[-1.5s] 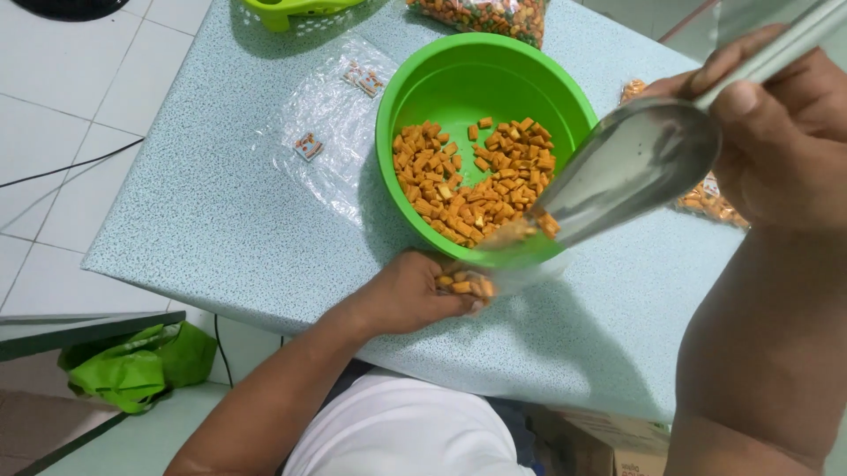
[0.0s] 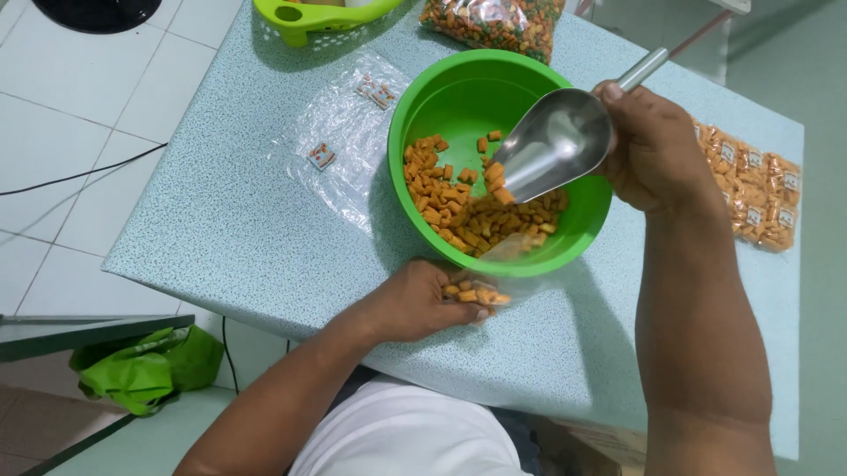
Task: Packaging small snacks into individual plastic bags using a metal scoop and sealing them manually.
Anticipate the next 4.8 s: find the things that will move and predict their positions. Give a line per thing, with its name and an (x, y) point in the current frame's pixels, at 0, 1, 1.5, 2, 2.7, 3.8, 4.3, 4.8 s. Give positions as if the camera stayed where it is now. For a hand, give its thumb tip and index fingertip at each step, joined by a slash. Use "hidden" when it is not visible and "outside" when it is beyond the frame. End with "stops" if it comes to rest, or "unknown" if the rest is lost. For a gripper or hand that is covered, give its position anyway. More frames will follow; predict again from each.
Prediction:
metal scoop: (559, 139) (640, 156) (511, 135) (499, 152) (525, 144) (506, 170) (493, 172) (519, 168)
left hand: (484, 319)/(492, 300) (483, 322)/(484, 310) (482, 320)/(485, 305) (483, 321)/(482, 312) (483, 316)/(478, 313) (483, 320)/(486, 303) (484, 321)/(483, 308) (480, 320)/(478, 310)
right hand: (606, 92)/(609, 125) (718, 100)/(700, 83) (545, 92)/(546, 98) (529, 108)/(521, 115) (576, 105)/(560, 122) (536, 121)/(537, 122) (518, 121)/(516, 122) (550, 114)/(538, 123)

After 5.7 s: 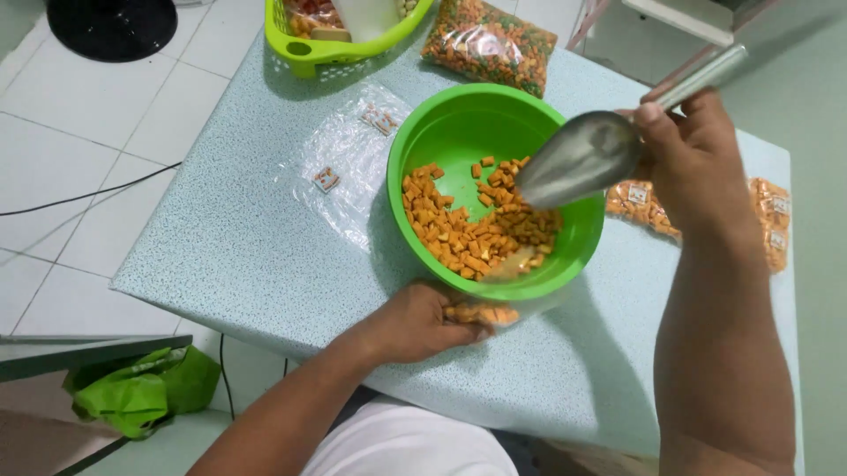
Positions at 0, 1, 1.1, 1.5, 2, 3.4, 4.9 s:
metal scoop: (589, 155) (497, 197) (497, 193) (494, 197) (486, 197) (582, 167) (547, 172)
left hand: (486, 338)/(491, 313) (470, 335)/(469, 332) (472, 334)/(468, 333) (472, 337)/(470, 335) (479, 337)/(475, 331) (483, 336)/(494, 311) (482, 339)/(480, 327)
right hand: (644, 110)/(649, 100) (529, 144)/(518, 148) (528, 144)/(519, 147) (521, 146)/(515, 148) (507, 146)/(501, 146) (641, 118)/(640, 110) (578, 126)/(571, 138)

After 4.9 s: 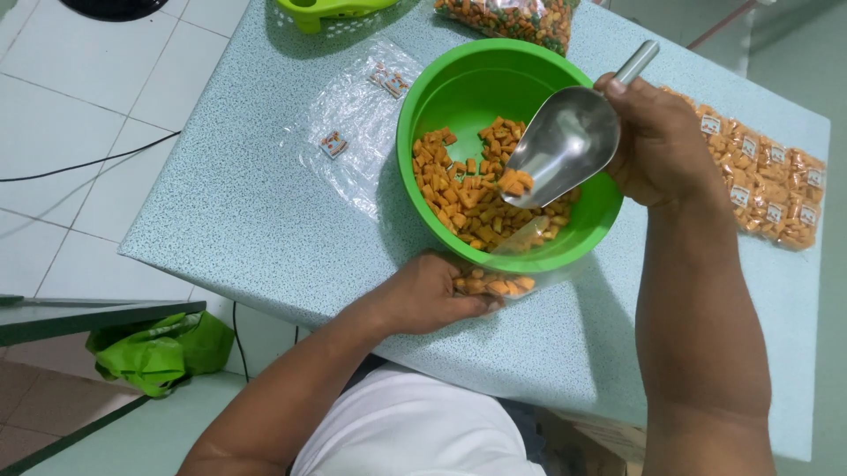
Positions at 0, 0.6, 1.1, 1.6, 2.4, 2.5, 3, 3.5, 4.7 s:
metal scoop: (569, 139) (721, 140) (647, 178) (641, 176) (585, 131) (548, 129) (525, 161) (530, 158) (518, 179)
right hand: (606, 87)/(598, 101) (789, 71)/(745, 77) (702, 107)/(679, 105) (692, 112)/(673, 107) (634, 79)/(635, 70) (598, 77)/(602, 76) (550, 103)/(551, 107) (558, 102)/(559, 105) (539, 123)/(535, 117)

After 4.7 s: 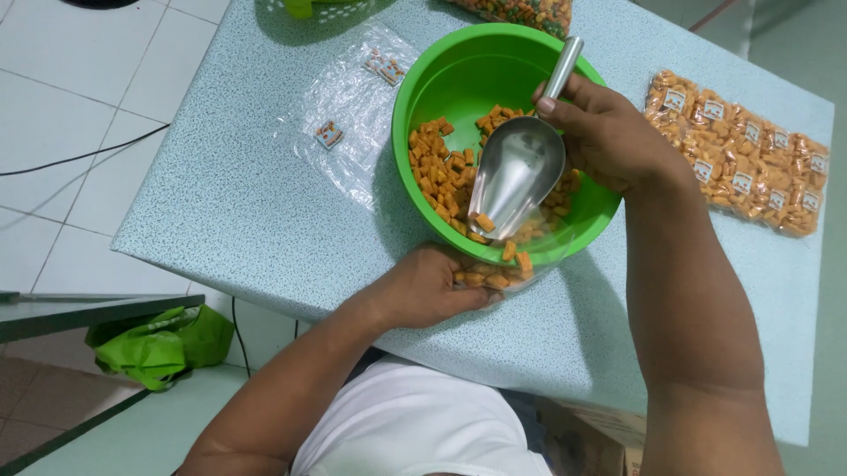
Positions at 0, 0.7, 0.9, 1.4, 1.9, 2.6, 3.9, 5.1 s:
metal scoop: (519, 167) (509, 156) (504, 163) (497, 166) (506, 165) (577, 138) (525, 134) (663, 159)
left hand: (490, 301)/(487, 296) (490, 301)/(491, 292) (490, 301)/(497, 285) (488, 302)/(494, 285) (492, 302)/(494, 287) (490, 301)/(490, 292) (488, 312)/(492, 292) (487, 309)/(495, 266)
right hand: (540, 109)/(536, 102) (533, 95)/(534, 93) (527, 108)/(526, 101) (520, 108)/(518, 104) (525, 106)/(524, 102) (606, 70)/(599, 70) (567, 81)/(575, 78) (748, 83)/(732, 60)

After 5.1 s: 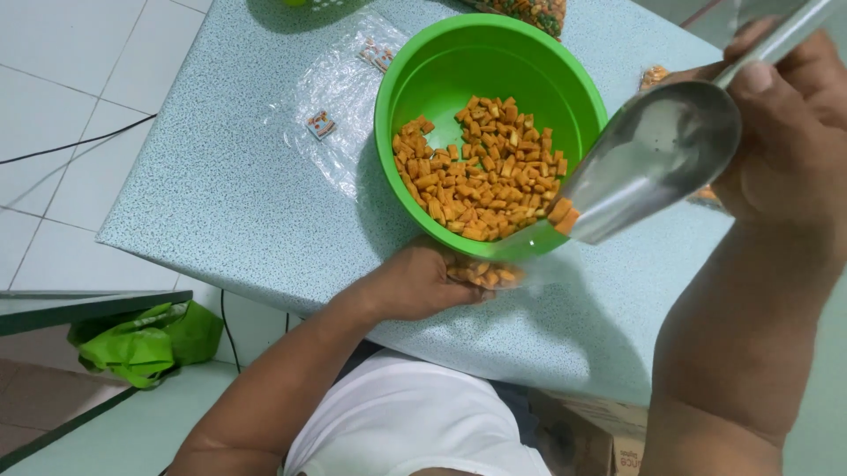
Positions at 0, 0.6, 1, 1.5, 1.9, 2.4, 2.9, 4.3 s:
metal scoop: (658, 149) (530, 117) (477, 86) (492, 117) (495, 114) (529, 106) (571, 120) (509, 141)
left hand: (482, 300)/(490, 258) (486, 299)/(492, 267) (483, 298)/(484, 276) (482, 298)/(483, 283) (484, 296)/(479, 288) (482, 296)/(477, 289) (489, 296)/(479, 288) (483, 295)/(471, 292)
right hand: (742, 74)/(727, 51) (581, 68)/(593, 52) (515, 43)/(524, 36) (540, 83)/(541, 84) (546, 76)/(545, 82) (585, 68)/(580, 74) (641, 77)/(629, 89) (546, 88)/(542, 85)

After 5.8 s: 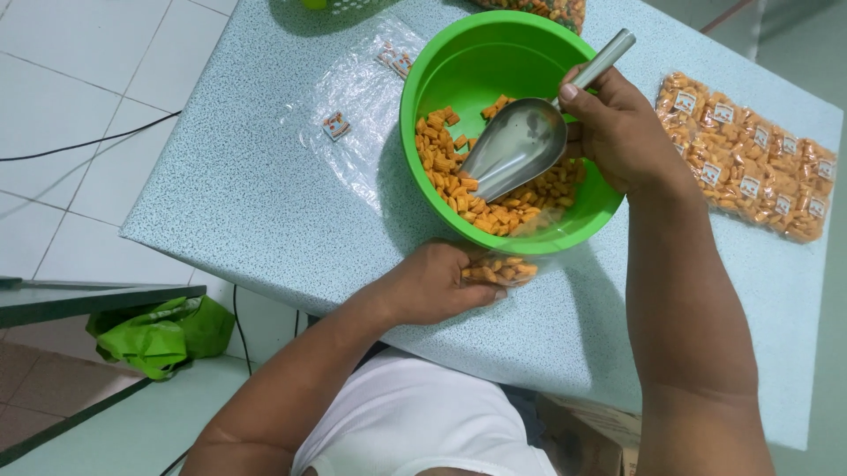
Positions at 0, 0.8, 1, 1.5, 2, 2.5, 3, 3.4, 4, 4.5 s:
metal scoop: (521, 144) (524, 147) (521, 163) (542, 148) (671, 160) (577, 115) (512, 157) (512, 160) (614, 122) (621, 146)
small clear snack bag: (508, 262) (509, 264) (509, 266) (507, 263) (508, 262) (506, 262) (492, 266) (490, 253) stops
left hand: (499, 298)/(492, 290) (498, 297)/(489, 294) (498, 298)/(483, 299) (496, 299)/(480, 297) (500, 299)/(497, 286) (500, 303)/(511, 277) (491, 304)/(501, 287) (493, 290)/(504, 273) stops
right hand: (562, 91)/(562, 87) (557, 86)/(553, 90) (549, 99)/(546, 100) (572, 84)/(568, 88) (747, 74)/(735, 57) (641, 48)/(645, 44) (538, 94)/(539, 91) (534, 103)/(533, 100) (669, 47)/(658, 55) (699, 56)/(694, 36)

